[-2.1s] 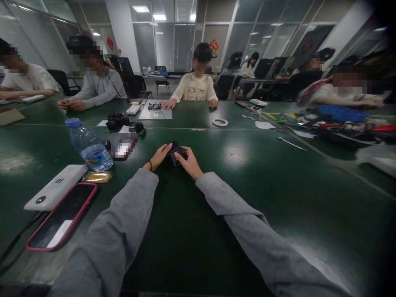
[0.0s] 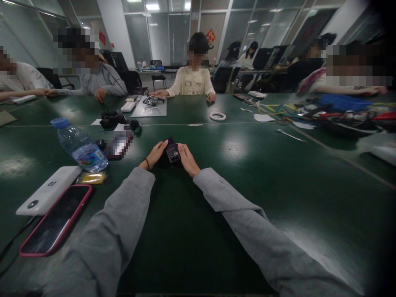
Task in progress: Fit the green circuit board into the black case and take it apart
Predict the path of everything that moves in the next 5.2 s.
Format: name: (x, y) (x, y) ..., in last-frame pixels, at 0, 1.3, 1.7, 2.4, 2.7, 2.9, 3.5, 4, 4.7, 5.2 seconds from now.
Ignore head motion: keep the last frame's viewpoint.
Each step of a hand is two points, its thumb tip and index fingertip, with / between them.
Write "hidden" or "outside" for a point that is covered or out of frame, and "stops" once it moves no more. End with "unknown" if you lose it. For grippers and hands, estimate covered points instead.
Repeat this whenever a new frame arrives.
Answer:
black plastic case: (173, 151) (172, 151) (176, 148) (180, 151) (179, 151) (179, 151) (175, 151) (175, 150) (190, 140) (187, 145)
left hand: (168, 141)/(169, 146) (171, 149)/(170, 140) (171, 155)/(170, 141) (172, 150)/(171, 142) (171, 149)/(171, 141) (170, 150)/(171, 140) (173, 151)/(173, 142) (171, 153)/(170, 138) (167, 147)/(167, 138) (168, 146)/(168, 140)
right hand: (179, 145)/(175, 146) (174, 157)/(175, 139) (183, 145)/(188, 140) (185, 156)/(184, 145) (179, 157)/(184, 145) (179, 156)/(183, 144) (182, 157)/(177, 145) (175, 156)/(179, 143) (192, 145)/(197, 135) (190, 146)/(191, 141)

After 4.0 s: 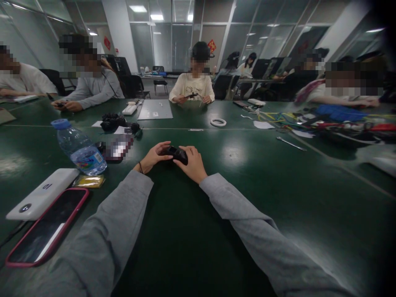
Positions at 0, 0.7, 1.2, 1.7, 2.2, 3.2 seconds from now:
black plastic case: (176, 154) (192, 145) (189, 149) (187, 152) (184, 154) (185, 150)
right hand: (176, 161)/(180, 148) (193, 150)/(199, 140) (191, 151)/(192, 146) (193, 149)/(189, 150) (190, 149)/(187, 152) (180, 156)/(178, 151)

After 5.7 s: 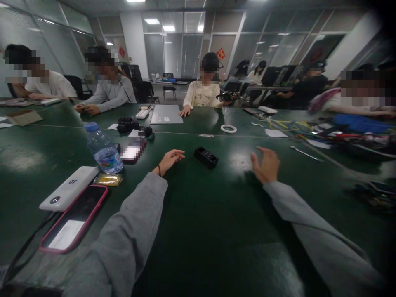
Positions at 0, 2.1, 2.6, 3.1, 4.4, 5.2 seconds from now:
black plastic case: hidden hidden (182, 163) (200, 154) (199, 166) (196, 167)
left hand: (180, 156)/(184, 153) (181, 156)/(185, 153) (178, 147)/(184, 150) (184, 152)/(187, 160) (183, 151)/(185, 154) (190, 160)/(190, 157)

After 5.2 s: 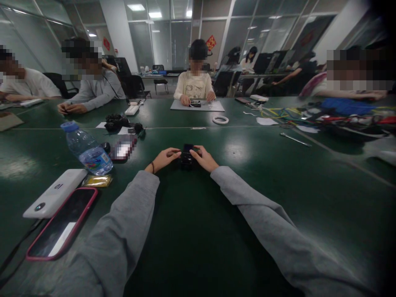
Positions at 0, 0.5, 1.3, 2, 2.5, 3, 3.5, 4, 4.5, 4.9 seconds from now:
black plastic case: (187, 161) (186, 160) (184, 159) (184, 159) (183, 158) (181, 156) stops
green circuit board with small screen: (187, 153) (186, 153) (184, 151) (184, 151) (183, 151) (181, 150) stops
left hand: (180, 154)/(180, 151) (181, 156)/(181, 151) (180, 157)/(179, 147) (180, 156)/(179, 147) (179, 156)/(178, 146) (178, 156)/(177, 144) (177, 156)/(175, 142) (176, 150)/(176, 146) (177, 153)/(177, 146) (179, 156)/(179, 148)

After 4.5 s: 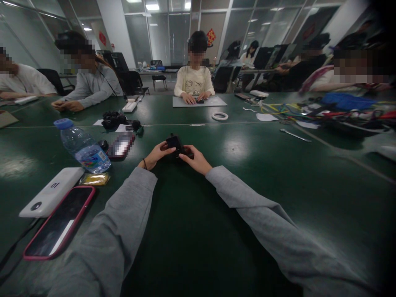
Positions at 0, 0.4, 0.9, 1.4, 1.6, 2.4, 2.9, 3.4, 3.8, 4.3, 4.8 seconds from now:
left hand: (175, 150)/(175, 143) (177, 153)/(177, 145) (176, 154)/(177, 146) (178, 154)/(177, 146) (178, 155)/(176, 147) (178, 151)/(177, 146) (180, 150)/(177, 145) (180, 149)/(178, 145) (171, 140)/(174, 139) (174, 141)/(178, 143) (174, 142)/(177, 143)

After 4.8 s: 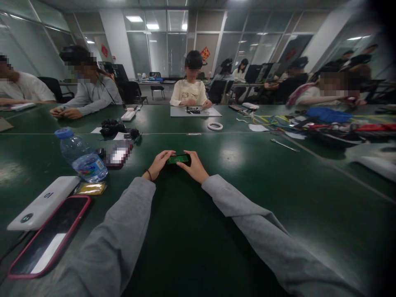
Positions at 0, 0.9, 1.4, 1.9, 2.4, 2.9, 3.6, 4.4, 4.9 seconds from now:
black plastic case: (179, 159) (181, 158) (179, 160) (179, 161) (179, 161) (178, 163) (178, 160) (194, 145) (194, 155)
left hand: (172, 152)/(175, 152) (172, 152)/(173, 151) (171, 153)/(173, 151) (170, 151)/(173, 151) (170, 151)/(173, 151) (172, 154)/(174, 151) (168, 150)/(175, 152) (160, 146)/(172, 149) (163, 146)/(173, 149)
right hand: (179, 164)/(184, 152) (186, 166)/(186, 154) (180, 166)/(184, 155) (179, 166)/(183, 154) (181, 167)/(183, 155) (181, 168)/(183, 157) (179, 166)/(180, 154) (198, 152)/(201, 141) (200, 152)/(200, 149)

